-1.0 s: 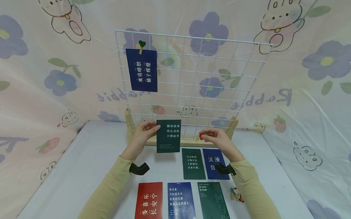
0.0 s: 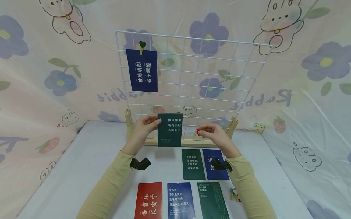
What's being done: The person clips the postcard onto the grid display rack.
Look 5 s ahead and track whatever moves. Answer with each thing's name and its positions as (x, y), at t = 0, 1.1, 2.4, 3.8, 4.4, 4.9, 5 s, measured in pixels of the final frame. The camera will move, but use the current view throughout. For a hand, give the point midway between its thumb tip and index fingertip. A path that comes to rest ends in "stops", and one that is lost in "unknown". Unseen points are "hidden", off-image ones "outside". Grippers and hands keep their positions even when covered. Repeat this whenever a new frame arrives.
dark green postcard with three lines of white text: (169, 130) (171, 120) (173, 108) (175, 94) (173, 84) (173, 77) (173, 76)
wooden clip with red heart: (197, 131) (197, 122) (196, 113) (190, 94) (191, 75) (186, 61) (187, 58)
left hand: (160, 120) (162, 111) (164, 98) (164, 81) (162, 70) (162, 62) (162, 61)
right hand: (200, 132) (200, 121) (198, 112) (193, 91) (194, 73) (191, 57) (191, 54)

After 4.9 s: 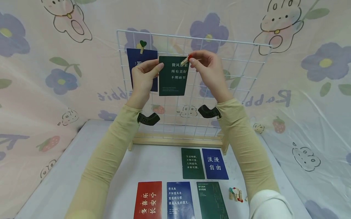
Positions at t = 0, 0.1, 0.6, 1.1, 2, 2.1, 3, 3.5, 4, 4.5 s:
wooden clip with red heart: (186, 60) (187, 57) (186, 51) (182, 49) (178, 50) stops
right hand: (191, 56) (192, 53) (190, 46) (186, 43) (181, 43) (181, 43) (179, 44) (182, 43) (185, 57) (186, 69)

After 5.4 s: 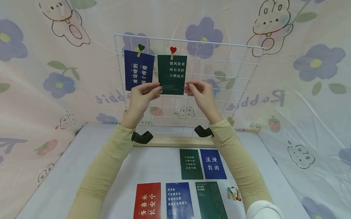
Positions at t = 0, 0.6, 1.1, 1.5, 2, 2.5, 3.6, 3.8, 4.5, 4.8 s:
left hand: (160, 86) (166, 110) (170, 125) (172, 139) (173, 145) (176, 150) (181, 151) stops
right hand: (189, 84) (201, 100) (204, 114) (210, 124) (215, 134) (217, 148) (231, 169) (233, 171) stops

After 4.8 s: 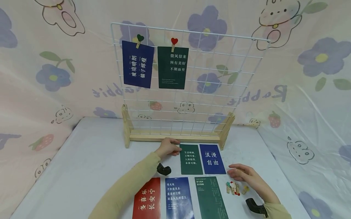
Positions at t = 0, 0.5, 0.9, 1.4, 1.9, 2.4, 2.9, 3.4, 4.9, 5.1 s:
dark green postcard with four lines of white text: (191, 159) (191, 160) (192, 161) (190, 158) (188, 154) (185, 152) stops
left hand: (182, 148) (182, 149) (182, 150) (180, 147) (179, 143) (177, 140) stops
right hand: (234, 169) (233, 169) (234, 169) (241, 170) (248, 176) (250, 186) (248, 187) stops

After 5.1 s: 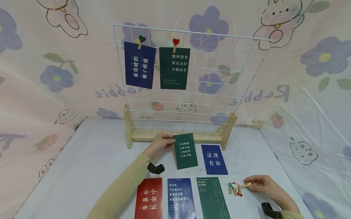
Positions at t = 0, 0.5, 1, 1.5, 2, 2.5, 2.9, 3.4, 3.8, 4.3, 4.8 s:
dark green postcard with four lines of white text: (185, 151) (185, 150) (183, 148) (184, 144) (186, 134) (192, 123) (197, 115) (200, 99) (202, 91) (203, 81) (203, 77)
wooden clip with yellow heart: (246, 185) (246, 180) (242, 177) (233, 163) (219, 149) (213, 130) (214, 116) (214, 96) (214, 82) (215, 73) (217, 64)
left hand: (177, 140) (176, 139) (175, 137) (174, 132) (177, 122) (182, 111) (187, 103) (190, 86) (192, 77) (195, 67) (194, 62)
right hand: (249, 186) (248, 181) (245, 177) (235, 163) (221, 147) (215, 129) (216, 114) (216, 93) (217, 79) (219, 69) (221, 58)

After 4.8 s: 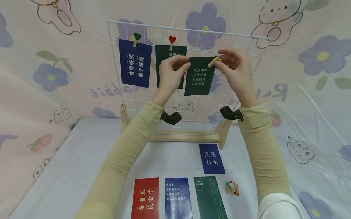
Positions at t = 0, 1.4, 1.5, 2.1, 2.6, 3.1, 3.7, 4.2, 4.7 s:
wooden clip with yellow heart: (214, 62) (212, 45) (210, 46) (207, 47) (205, 47) stops
left hand: (191, 61) (192, 52) (192, 52) (192, 52) (192, 51) (192, 51) (192, 51) (191, 54) (189, 57)
right hand: (218, 56) (216, 41) (214, 41) (212, 41) (210, 41) (208, 41) (208, 39) (214, 46) (213, 55)

